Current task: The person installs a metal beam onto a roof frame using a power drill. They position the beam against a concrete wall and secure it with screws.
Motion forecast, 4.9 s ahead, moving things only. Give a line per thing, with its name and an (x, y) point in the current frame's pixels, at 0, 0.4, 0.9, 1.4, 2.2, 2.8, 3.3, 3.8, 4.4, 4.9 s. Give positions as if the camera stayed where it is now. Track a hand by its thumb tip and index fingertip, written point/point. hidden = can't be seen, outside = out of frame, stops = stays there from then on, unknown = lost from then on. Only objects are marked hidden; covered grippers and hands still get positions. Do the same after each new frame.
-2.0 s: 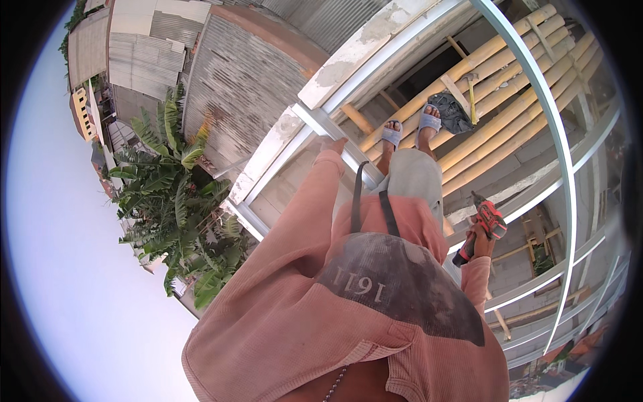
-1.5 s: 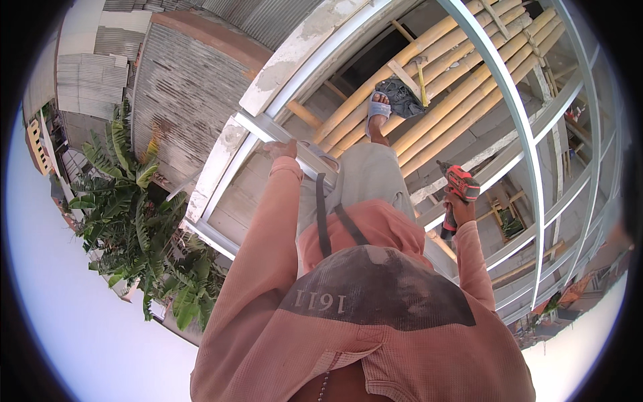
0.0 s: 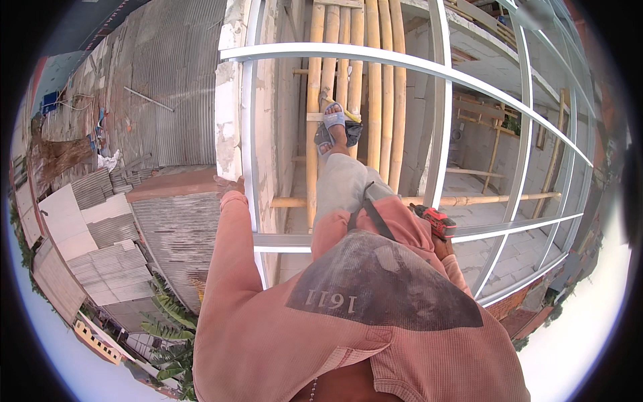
red and black cordless drill: (435, 219) (439, 205) (449, 200) (449, 182) (418, 113) (357, 89) (344, 94) (348, 98) (376, 101) (426, 102)
left hand: (246, 175)/(215, 175) (244, 178)/(219, 179) (242, 175)/(220, 177) (246, 160)/(231, 167) (420, 89)/(422, 105) (349, 65)/(360, 81) (336, 71)/(347, 88) (343, 77)/(352, 95) (376, 77)/(380, 92) (437, 97)/(424, 80)
right hand: (430, 237)/(429, 231) (430, 219)/(427, 212) (436, 211)/(435, 209) (444, 189)/(453, 175) (468, 159)/(475, 146) (418, 152)/(409, 148) (414, 135)/(404, 131) (416, 136)/(412, 136) (428, 147)/(427, 146) (457, 197)/(458, 192)

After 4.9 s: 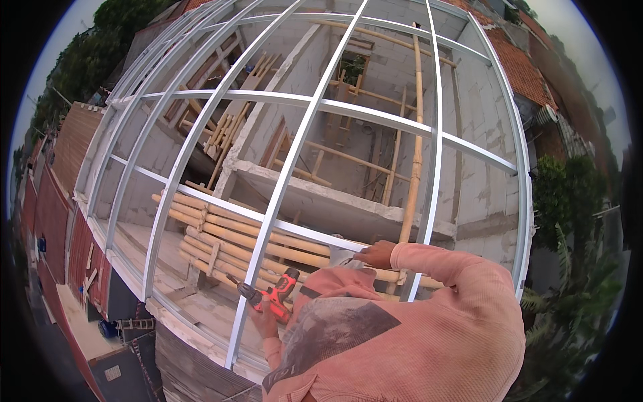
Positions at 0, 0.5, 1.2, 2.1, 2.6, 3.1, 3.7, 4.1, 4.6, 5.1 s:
red and black cordless drill: (268, 299) (289, 280) (288, 292) (272, 296) (286, 289) (319, 259) (295, 210) (289, 208) (288, 209) (284, 206)
left hand: (262, 297)/(254, 293) (298, 288)/(280, 278) (300, 300)/(281, 285) (284, 303)/(270, 290) (277, 279)/(281, 279) (266, 241)/(246, 236) (274, 236)/(269, 234) (275, 234)/(267, 235) (274, 233)/(269, 237) (272, 231)/(269, 232)
right hand: (361, 264)/(358, 258) (294, 247)/(286, 244) (288, 267)/(284, 266) (288, 278)/(274, 257) (304, 284)/(283, 266) (319, 268)/(315, 245) (301, 222)/(298, 220) (291, 220)/(291, 221) (291, 224)/(294, 220) (286, 221)/(288, 220)

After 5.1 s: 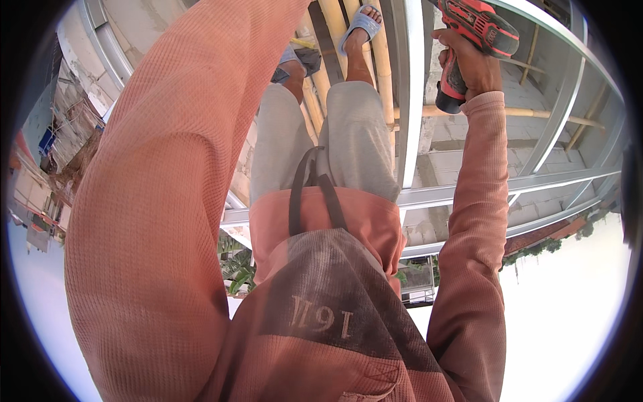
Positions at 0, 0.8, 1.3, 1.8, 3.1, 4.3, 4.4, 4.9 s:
red and black cordless drill: (474, 28) (464, 16) (465, 12) (462, 16) (465, 19) (461, 25) stops
right hand: (442, 35)/(440, 32) (441, 30)/(444, 31) (442, 27)/(445, 29) (446, 31)/(449, 33) (452, 33)/(460, 31) (453, 41)/(456, 28) (451, 38)/(455, 24) (451, 44)/(458, 30)

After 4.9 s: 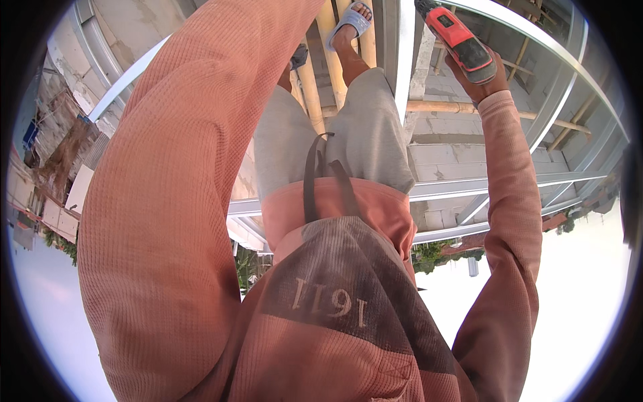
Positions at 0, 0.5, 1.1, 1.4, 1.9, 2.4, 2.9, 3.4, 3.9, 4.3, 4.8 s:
red and black cordless drill: (457, 42) (454, 41) (454, 47) (444, 45) (453, 49) (445, 48) (436, 52) (438, 93) (394, 121) (319, 119) (307, 132)
right hand: (444, 58)/(453, 45) (446, 53)/(454, 42) (447, 59)/(453, 37) (435, 54)/(439, 27) (446, 60)/(447, 35) (443, 65)/(444, 35) (435, 66)/(440, 38) (433, 99)/(452, 66) (371, 126)/(378, 109) (308, 134)/(332, 104) (300, 137)/(311, 115)

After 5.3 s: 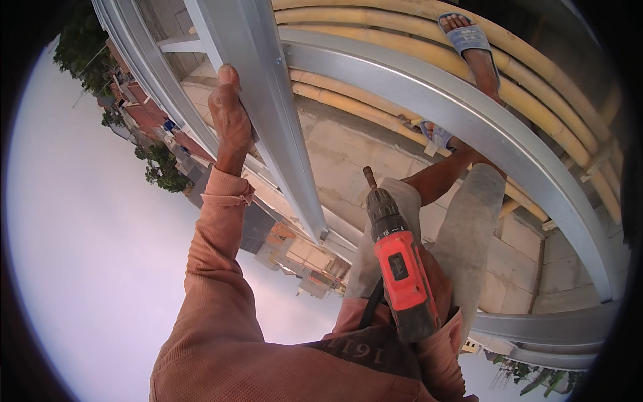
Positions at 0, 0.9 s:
red and black cordless drill: (401, 271) (374, 280)
left hand: (219, 72)/(257, 66) (256, 68)/(284, 75)
right hand: (387, 284)/(404, 252) (374, 286)/(386, 242)

